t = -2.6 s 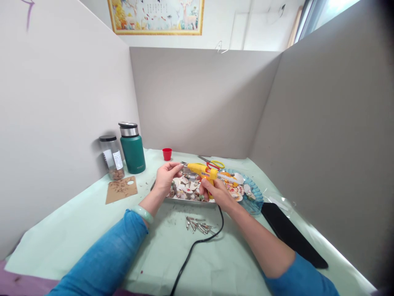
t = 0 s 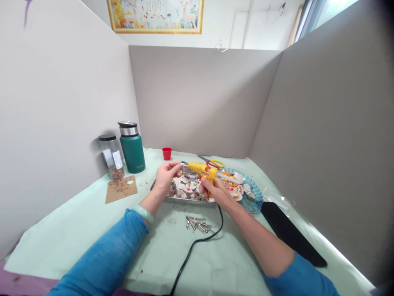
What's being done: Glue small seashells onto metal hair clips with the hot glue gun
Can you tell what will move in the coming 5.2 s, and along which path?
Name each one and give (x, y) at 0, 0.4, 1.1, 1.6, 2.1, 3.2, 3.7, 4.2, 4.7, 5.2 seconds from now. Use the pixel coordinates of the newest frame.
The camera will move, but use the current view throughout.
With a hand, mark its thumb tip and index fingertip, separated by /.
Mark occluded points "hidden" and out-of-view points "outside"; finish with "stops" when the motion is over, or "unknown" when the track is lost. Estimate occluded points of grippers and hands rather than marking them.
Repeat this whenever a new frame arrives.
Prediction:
yellow hot glue gun: (206, 171) (204, 172) (197, 191) stops
metal hair clip: (183, 164) (179, 163) (172, 161) (169, 161) (183, 164) (188, 165) stops
left hand: (183, 165)/(180, 165) (180, 164)/(177, 163) (173, 160)/(170, 161) (169, 159)/(166, 160) (183, 163)/(181, 163) (186, 167)/(186, 166) (188, 168)/(188, 167) (189, 170)/(189, 167) (189, 168)/(188, 165) (190, 168)/(189, 169)
right hand: (202, 178)/(199, 185) (201, 179)/(202, 187) (189, 183)/(192, 182) (180, 178)/(178, 175) (199, 168)/(196, 161) (193, 169)/(195, 166) (193, 171)/(194, 168) stops

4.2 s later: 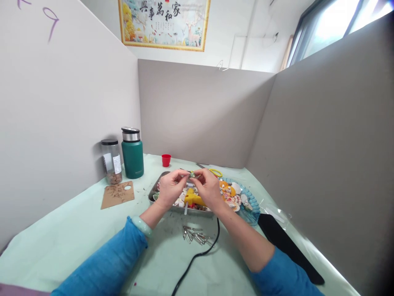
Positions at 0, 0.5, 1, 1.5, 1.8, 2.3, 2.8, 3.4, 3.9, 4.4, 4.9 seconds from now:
left hand: (188, 178)/(189, 175) (189, 176)/(188, 173) (190, 176)/(188, 177) (188, 177)/(187, 178) (188, 177)/(187, 178) (188, 177)/(187, 178) (190, 177)/(187, 178) (185, 178)/(185, 180) (188, 181)/(188, 184) (189, 179)/(189, 178) (189, 178)/(190, 179)
right hand: (193, 179)/(194, 176) (195, 179)/(193, 176) (195, 179)/(192, 175) (195, 178)/(191, 174) (196, 178)/(191, 175) (195, 179)/(190, 175) (195, 179)/(191, 176) (195, 178)/(191, 177) (192, 182)/(192, 184) (196, 179)/(197, 181) (194, 179)/(196, 182)

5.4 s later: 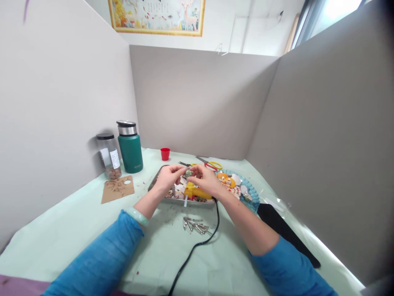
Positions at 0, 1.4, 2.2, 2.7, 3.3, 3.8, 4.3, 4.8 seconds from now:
right hand: (188, 179)/(190, 172) (189, 177)/(190, 169) (191, 176)/(189, 172) (194, 170)/(193, 167) (191, 173)/(191, 171) (192, 171)/(192, 168) (190, 177)/(190, 168) (193, 177)/(191, 169)

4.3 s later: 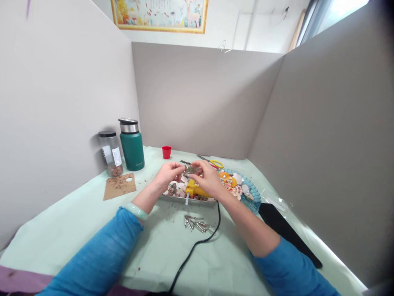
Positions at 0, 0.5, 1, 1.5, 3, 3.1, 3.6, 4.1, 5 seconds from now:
metal hair clip: (188, 168) (188, 167) (189, 164) (192, 168) (237, 176) (238, 176) (239, 186) (236, 188) (234, 188)
small green seashell: (190, 169) (190, 169) (190, 167) (192, 171) (238, 178) (238, 178) (239, 188) (236, 190) (234, 190)
right hand: (191, 175)/(191, 166) (194, 175)/(193, 168) (196, 164)/(194, 166) (193, 169)/(194, 171) (240, 176)/(239, 176) (242, 176)/(240, 176) (240, 184)/(240, 185) (239, 187)/(239, 189) (238, 192)/(238, 191)

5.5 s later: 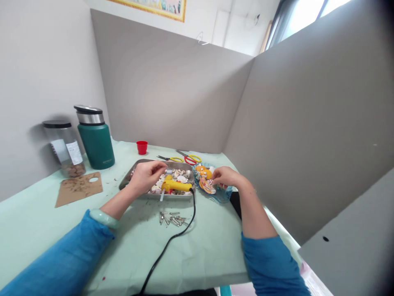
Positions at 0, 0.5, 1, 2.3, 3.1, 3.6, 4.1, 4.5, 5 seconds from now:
yellow hot glue gun: (174, 185) (174, 185) (174, 185) (172, 185) (191, 162) stops
left hand: (164, 170)/(166, 170) (164, 170)/(166, 170) (164, 170)/(166, 170) (151, 164)/(153, 165) (162, 174)/(165, 171) (148, 176)/(158, 169) (144, 177)/(154, 169) (143, 177)/(154, 168) (146, 174)/(157, 168)
right hand: (213, 184)/(213, 182) (211, 188)/(210, 188) (213, 183)/(213, 184) (179, 190)/(185, 188) (185, 169)/(189, 171) (184, 170)/(187, 172) stops

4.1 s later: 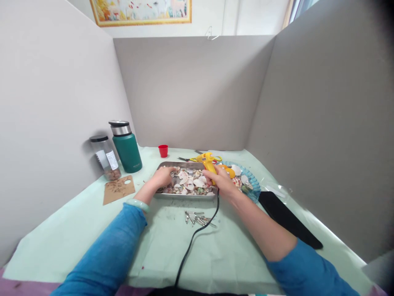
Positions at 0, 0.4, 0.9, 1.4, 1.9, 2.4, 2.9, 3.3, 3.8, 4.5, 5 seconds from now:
left hand: (168, 178)/(176, 170) (167, 178)/(176, 169) (169, 175)/(179, 169) (172, 173)/(173, 172) (178, 169)/(178, 170) (196, 175)/(197, 177) (198, 176)/(198, 176) (193, 186)/(199, 188) (193, 189)/(197, 189) (198, 174)/(196, 170) (198, 175)/(197, 170)

